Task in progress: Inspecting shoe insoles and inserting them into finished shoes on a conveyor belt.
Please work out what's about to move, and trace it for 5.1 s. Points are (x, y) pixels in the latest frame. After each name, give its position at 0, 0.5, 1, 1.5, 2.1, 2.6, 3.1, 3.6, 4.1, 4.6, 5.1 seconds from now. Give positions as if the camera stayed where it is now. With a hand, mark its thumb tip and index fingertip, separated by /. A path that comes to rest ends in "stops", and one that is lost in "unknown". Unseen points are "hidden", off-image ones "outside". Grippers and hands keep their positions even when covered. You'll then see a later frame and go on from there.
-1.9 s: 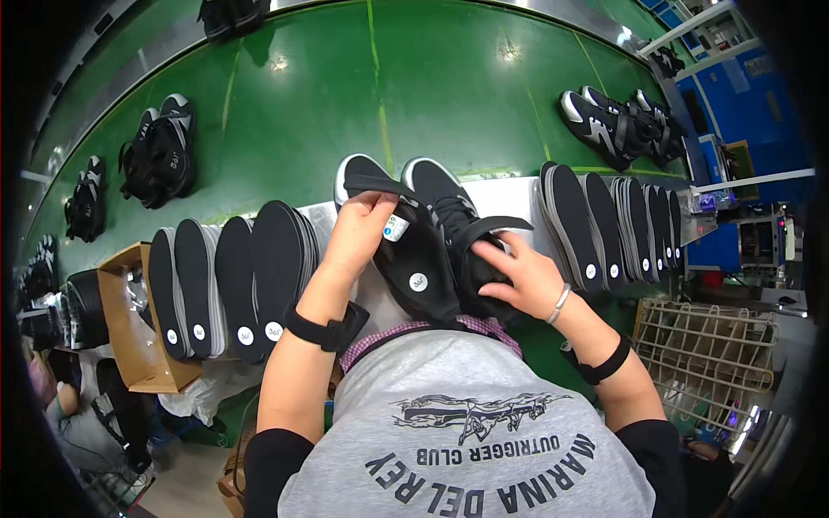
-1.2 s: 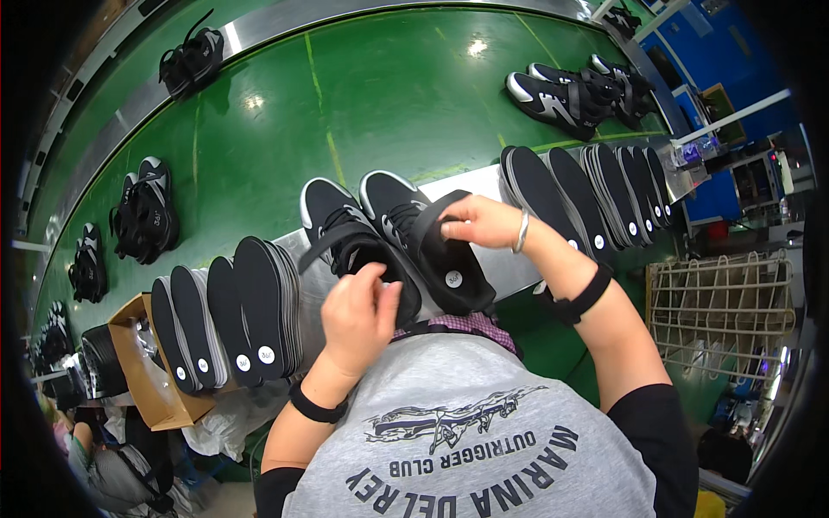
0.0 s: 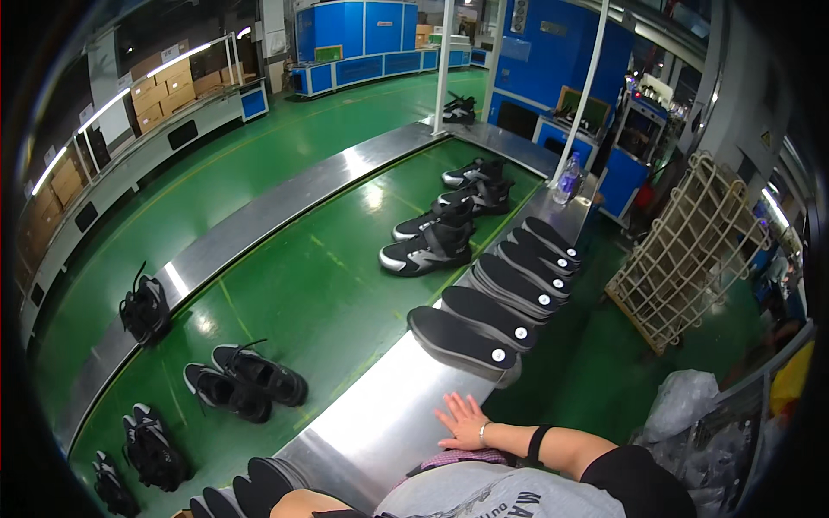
large clear plastic bag of insoles: hidden hidden (668, 456) (668, 456) (668, 456) (668, 456) (668, 456) (668, 456) (665, 452) (662, 464) (650, 464)
left hand: outside outside (487, 438)/(480, 437) (491, 486)/(483, 481) (569, 445)/(555, 446) (593, 447)/(585, 443) (609, 463)/(608, 458) (637, 470)/(650, 467) (646, 460)/(650, 462) (652, 474)/(658, 476) (639, 434)/(639, 434)
right hand: (441, 444)/(437, 410) (441, 441)/(434, 407) (519, 475)/(517, 475) outside outside (606, 482)/(613, 476) (592, 485)/(594, 484) (594, 500)/(594, 504) (641, 471)/(646, 471) (629, 484)/(631, 483) (609, 491)/(610, 490)

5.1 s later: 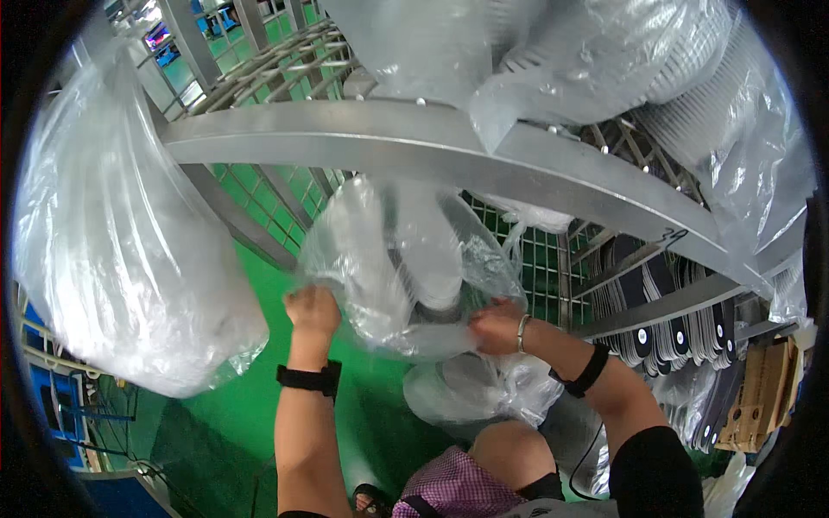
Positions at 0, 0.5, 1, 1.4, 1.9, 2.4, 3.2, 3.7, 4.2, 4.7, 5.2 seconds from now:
stack of black and grey insoles: (369, 265) (369, 265) (369, 265) (369, 265) (369, 265) (363, 275) (359, 269) (345, 450) hidden hidden hidden
stack of black and grey insoles: (430, 253) (430, 253) (430, 253) (430, 253) (416, 264) (416, 257) (426, 255) (502, 417) hidden hidden hidden
left hand: (319, 304)/(319, 300) (312, 212)/(324, 215) (336, 284)/(338, 275) (344, 316)/(335, 300) (338, 280)/(345, 284) (384, 275)/(373, 273) (357, 276)/(367, 262) (381, 507)/(404, 484) unknown
right hand: (487, 347)/(481, 335) (437, 198)/(436, 187) (449, 258)/(444, 250) (486, 261)/(473, 267) (437, 258)/(432, 263) (430, 261)/(436, 260) (445, 248)/(438, 247) (557, 431)/(531, 415) unknown

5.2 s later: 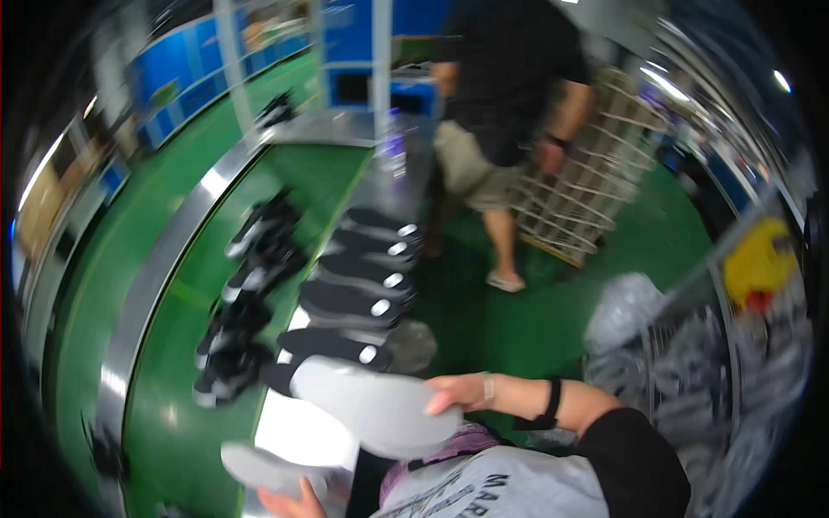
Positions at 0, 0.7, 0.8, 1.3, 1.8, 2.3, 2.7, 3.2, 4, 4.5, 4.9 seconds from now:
stack of black and grey insoles: (278, 475) (282, 479) (283, 479) (286, 482) (286, 482) (286, 482) (286, 482) (286, 482) (290, 467) (263, 459) (274, 328)
stack of black and grey insoles: (376, 405) (472, 285) (480, 290) (518, 354) (498, 358) (471, 378) (427, 401) (342, 432) (315, 377) (273, 375) (273, 375)
left hand: (294, 479)/(265, 479) (485, 337)/(484, 311) (495, 338)/(499, 318) (493, 367)/(508, 350) (481, 380)/(489, 354) (443, 390)/(469, 363) (409, 417)/(430, 384) (321, 446)/(347, 410) (289, 466)/(275, 487) (266, 480)/(270, 458) (292, 379)/(296, 380)
right hand: (424, 416)/(393, 408) (465, 385)/(486, 327) (478, 375)/(505, 323) (540, 378)/(577, 334) (516, 378)/(543, 344) (484, 391)/(496, 358) (443, 408)/(443, 375) (359, 455)/(351, 388) (323, 378)/(320, 373) (297, 405)/(282, 398) (293, 314)/(281, 324)

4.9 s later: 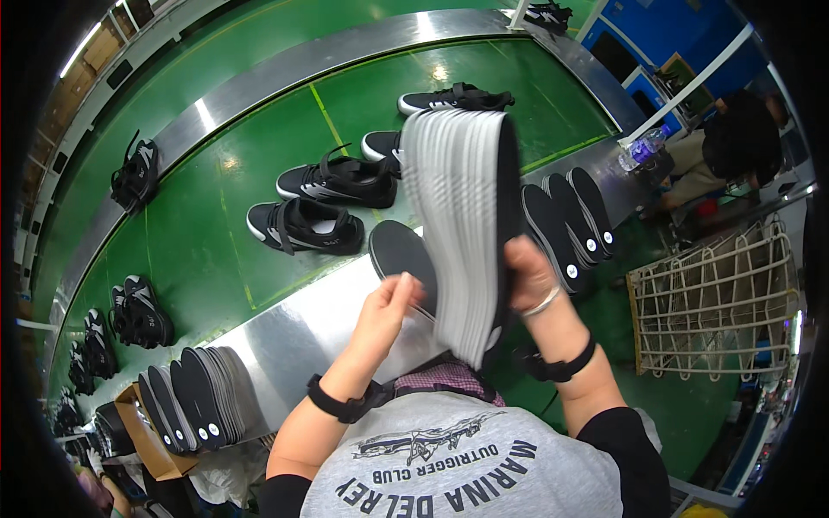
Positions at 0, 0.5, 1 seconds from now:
stack of black and grey insoles: (460, 233) (470, 274) (470, 260)
stack of black and grey insoles: (402, 259) (430, 294) (434, 293)
left hand: (412, 280)/(409, 277) (421, 290)/(375, 262) (364, 225)/(333, 184)
right hand: (499, 244)/(464, 231) (468, 268)/(482, 255) (471, 291)/(490, 251)

